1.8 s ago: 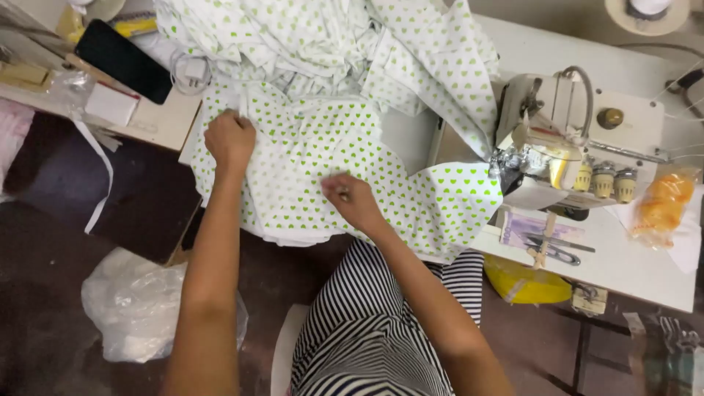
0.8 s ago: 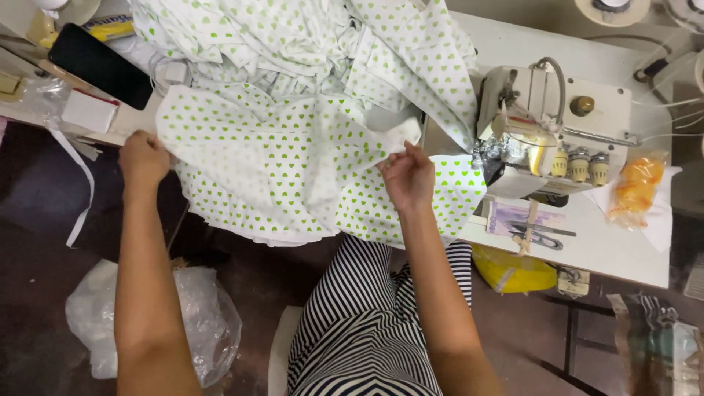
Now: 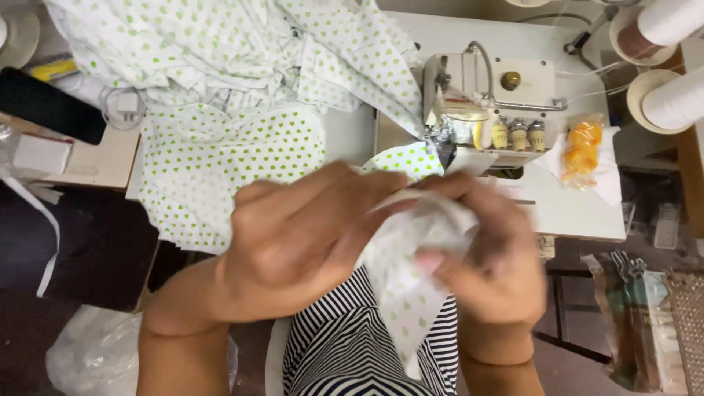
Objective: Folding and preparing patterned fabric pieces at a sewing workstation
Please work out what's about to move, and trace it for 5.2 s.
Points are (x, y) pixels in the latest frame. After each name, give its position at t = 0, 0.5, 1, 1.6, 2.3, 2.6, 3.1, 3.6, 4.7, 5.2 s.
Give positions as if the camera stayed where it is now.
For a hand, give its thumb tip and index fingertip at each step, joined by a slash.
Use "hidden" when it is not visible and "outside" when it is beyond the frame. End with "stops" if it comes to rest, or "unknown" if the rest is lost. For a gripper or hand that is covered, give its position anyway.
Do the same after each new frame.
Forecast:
white fabric piece with green hearts: (405, 161) (405, 161) (407, 178) (409, 199) (437, 207) (418, 207) hidden hidden hidden hidden
white fabric piece with green hearts: (409, 270) (378, 240) (386, 227) (407, 231) (425, 222) (406, 213) (403, 186) (423, 183) (356, 144) (386, 123)
left hand: (404, 208)/(400, 177) (439, 140)/(427, 146) (416, 168)/(405, 162) (358, 173)/(356, 170) (375, 183)/(381, 171) (341, 175)/(371, 161) (416, 137)/(422, 129) (429, 156)/(432, 140) (419, 139)/(417, 106) (385, 91)/(377, 69)
right hand: (417, 258)/(419, 202) (437, 259)/(432, 256) (419, 215)/(422, 222) (473, 247)/(473, 242) (495, 244)/(497, 243) (474, 267)/(482, 262) (434, 201)/(451, 187) (444, 201)/(443, 201) (428, 189)/(424, 196) (431, 168)/(432, 191)

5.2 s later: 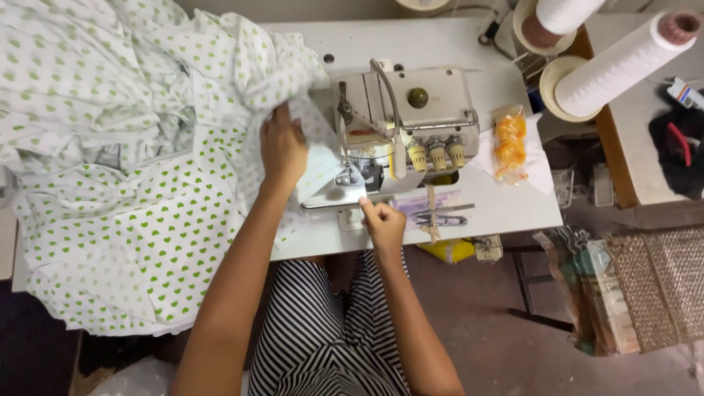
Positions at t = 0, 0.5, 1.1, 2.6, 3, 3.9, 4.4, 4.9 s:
white fabric piece with green hearts: (303, 160) (258, 132) (269, 99) stops
white fabric piece with green hearts: hidden hidden (176, 247) (58, 284) (222, 303) (296, 253) stops
white fabric piece with green hearts: hidden hidden hidden hidden hidden (183, 236) (4, 334) (199, 319)
left hand: (297, 122)/(283, 100) (200, 122)/(192, 101) (179, 133)/(190, 151) outside (301, 138)/(305, 142) (185, 161)/(188, 154) outside outside/(9, 260)
right hand: (360, 200)/(365, 224) (396, 279)/(408, 303) (383, 297)/(398, 318) (121, 315)/(123, 295) (301, 295)/(322, 314) (365, 309)/(360, 303) (302, 311)/(292, 289) (345, 291)/(337, 281)

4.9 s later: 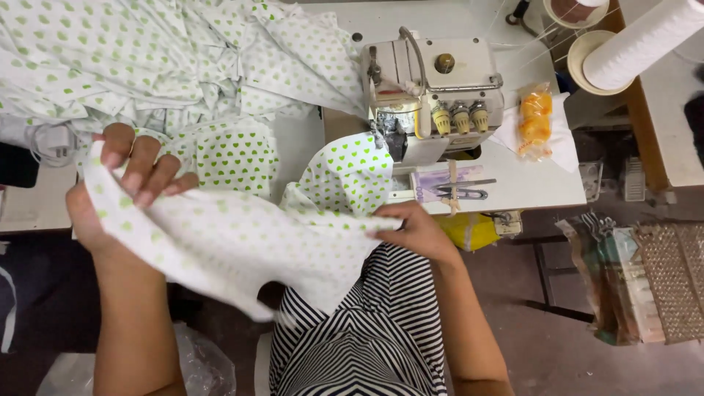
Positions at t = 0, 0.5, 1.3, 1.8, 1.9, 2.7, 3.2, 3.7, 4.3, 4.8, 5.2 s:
white fabric piece with green hearts: (347, 176) (347, 176) (310, 224) (318, 240) (320, 243) (356, 190) (343, 197) hidden hidden hidden hidden
white fabric piece with green hearts: (248, 242) (311, 229) (365, 222) (350, 210) (343, 215) (351, 218) (350, 228) (344, 208) (367, 198) (340, 182) (316, 164)
left hand: (93, 138)/(107, 169) (329, 197)/(348, 151) (376, 144)/(366, 138) (350, 160)/(342, 160) (340, 168)/(329, 163) (295, 172)/(296, 167) (302, 178)/(304, 174) (334, 97)/(337, 97) (383, 164)/(381, 148) (346, 115)/(330, 93) (300, 151)/(298, 125)
right hand: (372, 237)/(365, 228) (351, 188)/(346, 192) (388, 216)/(390, 219) (372, 226)/(375, 228) (381, 240)/(383, 239) (446, 233)/(445, 225) (448, 250)/(452, 243) (402, 263)/(415, 254) (394, 198)/(396, 194) (379, 180)/(376, 184) (379, 198)/(378, 201)

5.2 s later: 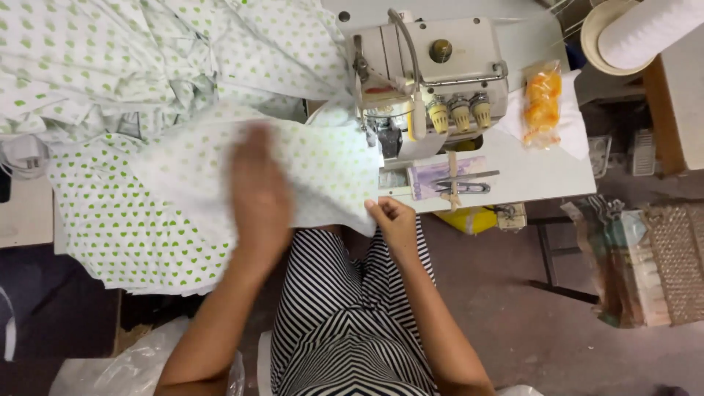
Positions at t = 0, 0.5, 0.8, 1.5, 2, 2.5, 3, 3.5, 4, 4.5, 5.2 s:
white fabric piece with green hearts: (297, 171) (279, 157) (270, 127) (267, 61) (276, 65) stops
white fabric piece with green hearts: hidden hidden hidden (190, 211) (127, 218) (57, 310) (279, 228) (271, 239) stops
white fabric piece with green hearts: hidden hidden hidden hidden hidden hidden hidden hidden (206, 163) (13, 262) (236, 348)
left hand: (273, 167)/(267, 137) (346, 129)/(336, 97) (318, 91)/(307, 60) (184, 43)/outside (235, 163)/(229, 164) (30, 209)/(42, 216) (346, 172)/(350, 153) (293, 161)/(293, 139) (207, 145)/(206, 145) outside outside/(11, 315)
right hand: (368, 202)/(368, 205) (367, 184)/(365, 195) (369, 165)/(371, 192) (357, 258)/(373, 278) (309, 256)/(319, 265) (159, 293)/(164, 297) (349, 256)/(345, 251) (369, 284)/(375, 257) (379, 245)/(377, 233) (364, 268)/(359, 265) (346, 280)/(336, 270)

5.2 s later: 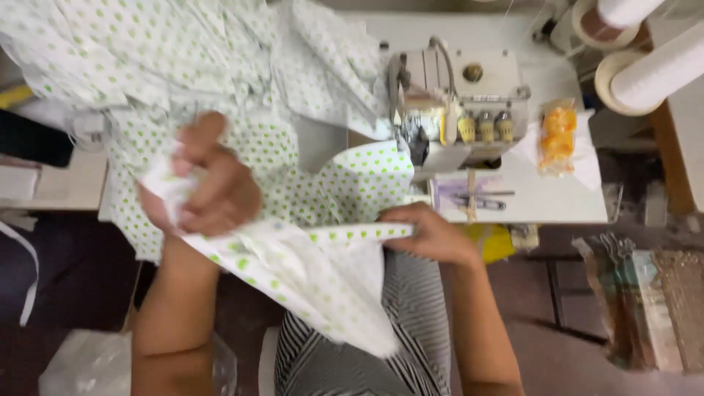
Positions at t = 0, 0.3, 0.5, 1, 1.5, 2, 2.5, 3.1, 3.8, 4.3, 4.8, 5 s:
white fabric piece with green hearts: (352, 185) (352, 185) (352, 185) (352, 185) (357, 184) (362, 183) (373, 199) hidden hidden hidden hidden hidden
white fabric piece with green hearts: (297, 264) (305, 207) (336, 214) (339, 207) (366, 198) (336, 210) (368, 213) (364, 197) (369, 177) (344, 160) (320, 135) (321, 118)
left hand: (167, 168)/(182, 166) (243, 142)/(245, 125) (351, 198)/(359, 179) (370, 141)/(370, 136) (387, 154)/(377, 152) (299, 145)/(301, 147) (307, 178)/(314, 175) (385, 135)/(379, 135) (376, 124)/(385, 115) (296, 131)/(297, 97) (387, 125)/(382, 95) (380, 102)/(370, 74)
right hand: (380, 243)/(371, 234) (380, 193)/(379, 193) (367, 175)/(360, 180) (360, 234)/(357, 224) (387, 199)/(389, 200) (427, 253)/(429, 238) (451, 250)/(453, 249) (405, 215)/(421, 197) (395, 199)/(398, 198) (393, 185)/(394, 187) (399, 170)/(398, 181) (401, 153)/(404, 174)

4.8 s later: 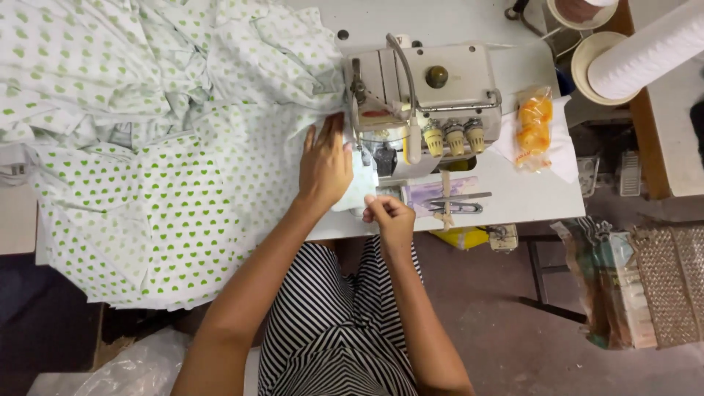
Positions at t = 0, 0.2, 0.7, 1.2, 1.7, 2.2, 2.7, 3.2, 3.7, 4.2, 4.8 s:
white fabric piece with green hearts: (275, 165) (275, 145) (300, 164) (299, 95) (277, 83) stops
white fabric piece with green hearts: hidden hidden hidden (121, 216) (121, 216) (131, 238) (80, 261) (80, 261) (39, 254) outside (277, 257)
left hand: (349, 146)/(340, 114) (340, 120)/(325, 90) (293, 174)/(282, 172) (274, 55)/(218, 21) (238, 174)/(226, 156) (218, 172)/(218, 172) (60, 209)/(73, 206) (234, 177)/(213, 162) (193, 169)/(190, 167) outside (345, 190)/(341, 159)
right hand: (366, 196)/(366, 207) (367, 175)/(372, 198) (391, 186)/(379, 209) (379, 188)/(373, 208) (376, 193)/(370, 213) (218, 221)/(214, 204) (192, 256)/(181, 247) (200, 247)/(188, 247) (173, 208)/(193, 164) (39, 295)/(29, 272) (354, 279)/(349, 274)

